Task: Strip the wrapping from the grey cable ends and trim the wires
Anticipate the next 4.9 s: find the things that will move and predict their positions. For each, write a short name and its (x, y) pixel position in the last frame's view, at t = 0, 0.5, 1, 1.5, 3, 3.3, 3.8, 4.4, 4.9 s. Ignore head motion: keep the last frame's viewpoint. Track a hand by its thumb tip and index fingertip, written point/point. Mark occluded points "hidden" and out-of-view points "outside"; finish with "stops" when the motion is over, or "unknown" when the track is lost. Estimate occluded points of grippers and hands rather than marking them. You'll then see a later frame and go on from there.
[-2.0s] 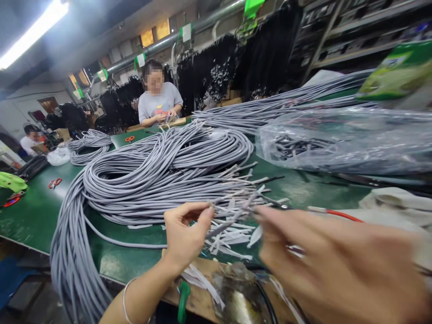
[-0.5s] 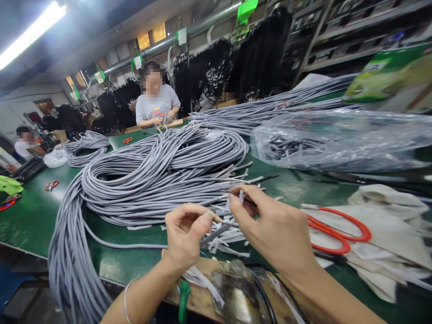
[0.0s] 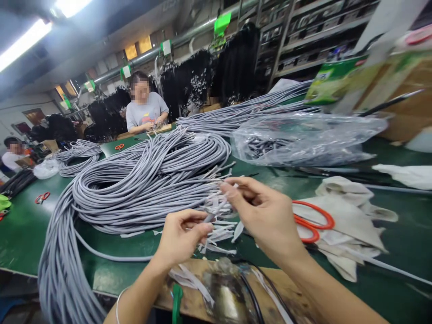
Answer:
grey cable: (125, 259) (123, 260) (117, 265) (118, 261) (124, 267) (120, 267) (123, 264) (124, 264) (120, 266)
thin dark pick tool: hidden hidden hidden (288, 208) (226, 231) hidden hidden hidden hidden
left hand: (227, 225)/(215, 224) (211, 215)/(201, 215) (183, 194)/(187, 213) (196, 208)/(191, 216) (196, 210)/(194, 204) (191, 208)/(184, 207) (197, 211)/(198, 207) (198, 211)/(206, 218) (200, 213)/(203, 210)
right hand: (224, 181)/(224, 184) (199, 204)/(203, 206) (200, 227)/(206, 236) (235, 182)/(244, 194) (205, 206)/(200, 209) (213, 197)/(211, 203) (211, 204)/(212, 213) (208, 203)/(212, 214) (202, 214)/(209, 226)

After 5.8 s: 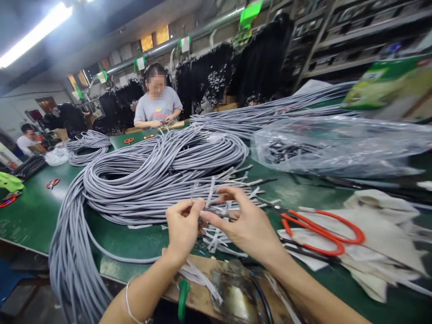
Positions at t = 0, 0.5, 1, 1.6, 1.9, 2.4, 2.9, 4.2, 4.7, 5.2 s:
grey cable: (134, 261) (133, 260) (133, 254) (133, 256) (131, 257) (131, 260) (136, 268) (155, 268) (139, 276) (142, 276)
thin dark pick tool: hidden hidden hidden hidden hidden (226, 220) (233, 216) hidden hidden (259, 226)
left hand: (208, 197)/(208, 212) (194, 191)/(193, 206) (223, 210)/(213, 204) (207, 196)/(202, 209) (187, 188)/(183, 203) (180, 189)/(181, 198) (212, 206)/(215, 202) (166, 187)/(167, 199) (226, 205)/(222, 205) (217, 197)/(220, 205)
right hand: (201, 207)/(211, 196) (215, 204)/(213, 215) (215, 204)/(217, 219) (212, 206)/(216, 219) (230, 189)/(234, 202) (209, 208)/(201, 214) (207, 206)/(202, 219) (237, 193)/(229, 200) (230, 194)/(221, 191) (236, 207)/(225, 224)

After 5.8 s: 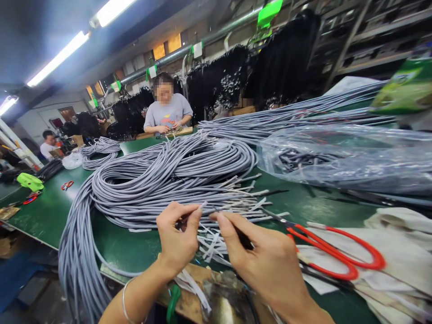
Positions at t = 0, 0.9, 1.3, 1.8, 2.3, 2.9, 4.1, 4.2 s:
grey cable: (128, 274) (128, 271) (128, 268) (129, 269) (125, 272) (121, 273) (118, 276) (119, 277)
thin dark pick tool: (241, 236) (237, 224) (237, 225) (236, 227) (235, 229) hidden hidden hidden
left hand: (198, 208)/(204, 209) (201, 219)/(211, 225) (195, 218)/(208, 220) (197, 218)/(208, 222) (195, 218)/(206, 222) (196, 220)/(206, 227) (197, 217)/(209, 224) (196, 217)/(208, 223)
right hand: (221, 215)/(210, 220) (214, 213)/(217, 219) (222, 217)/(222, 223) (220, 217)/(218, 222) (208, 216)/(213, 233) (216, 219)/(209, 215) (212, 215)/(212, 224) (215, 210)/(211, 215)

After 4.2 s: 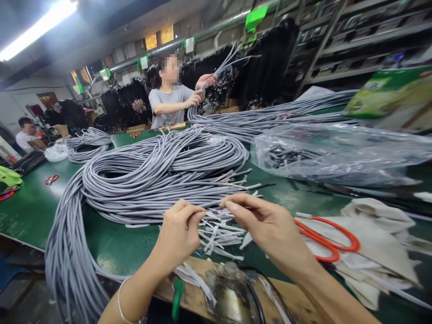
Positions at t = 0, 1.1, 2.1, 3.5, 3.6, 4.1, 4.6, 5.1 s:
grey cable: (120, 279) (119, 270) (117, 269) (121, 259) (120, 259) (116, 260) (119, 263) (121, 263)
red-handled scissors: (319, 237) (319, 237) (319, 237) (330, 216) (302, 217) (220, 219) (239, 222) (226, 205)
left hand: (201, 211)/(212, 217) (218, 215)/(217, 236) (196, 206)/(199, 207) (199, 205)/(205, 210) (202, 205)/(204, 212) (203, 202)/(197, 219) (202, 208)/(199, 212) (209, 203)/(206, 198)
right hand: (223, 204)/(218, 208) (223, 202)/(215, 200) (214, 204)/(217, 220) (313, 215)/(313, 219) (281, 210)/(288, 212) (214, 211)/(215, 206) (216, 204)/(233, 221) (199, 200)/(216, 203)

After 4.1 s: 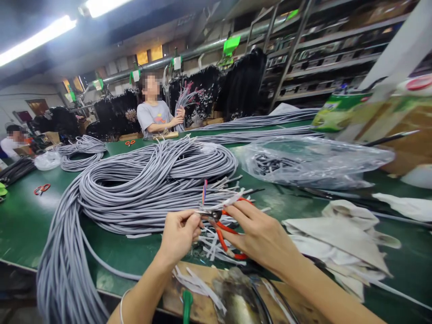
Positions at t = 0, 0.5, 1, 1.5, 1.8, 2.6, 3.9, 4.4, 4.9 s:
grey cable: hidden hidden hidden hidden hidden hidden (91, 268) (91, 259) (91, 246)
red-handled scissors: (226, 226) (246, 228) (233, 212) (239, 212) (243, 212) (227, 240) (313, 243) stops
thin dark pick tool: hidden hidden hidden hidden hidden hidden hidden (300, 261) (251, 212)
left hand: (210, 210)/(203, 227) (207, 215)/(204, 220) (214, 210)/(209, 205) (198, 201)/(197, 211) (208, 213)/(196, 210) (190, 219)/(202, 228) (125, 223)/(123, 223) unknown
right hand: (218, 218)/(218, 213) (220, 211)/(236, 227) (206, 208)/(220, 210) (209, 212)/(224, 213) (211, 208)/(226, 212) (217, 227)/(221, 239) unknown

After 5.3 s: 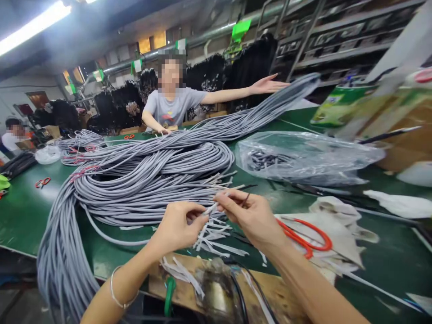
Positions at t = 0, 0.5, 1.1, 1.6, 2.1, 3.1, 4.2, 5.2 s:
grey cable: (125, 243) (131, 248) (132, 247) (128, 250) (132, 245) (118, 257) (125, 244) (128, 240)
thin dark pick tool: (246, 198) (223, 197) (223, 225) (223, 226) (224, 226) hidden (217, 227) hidden
left hand: (205, 217)/(212, 217) (193, 210)/(201, 204) (194, 212)/(201, 207) (189, 211)/(197, 207) (194, 211)/(197, 210) (185, 211)/(190, 214) (192, 211)/(201, 208) (195, 208)/(199, 209)
right hand: (216, 195)/(217, 204) (212, 202)/(212, 205) (207, 211)/(204, 218) (203, 223)/(200, 232) (209, 213)/(208, 219) (193, 236)/(191, 244) (205, 211)/(202, 222) (210, 204)/(209, 212)

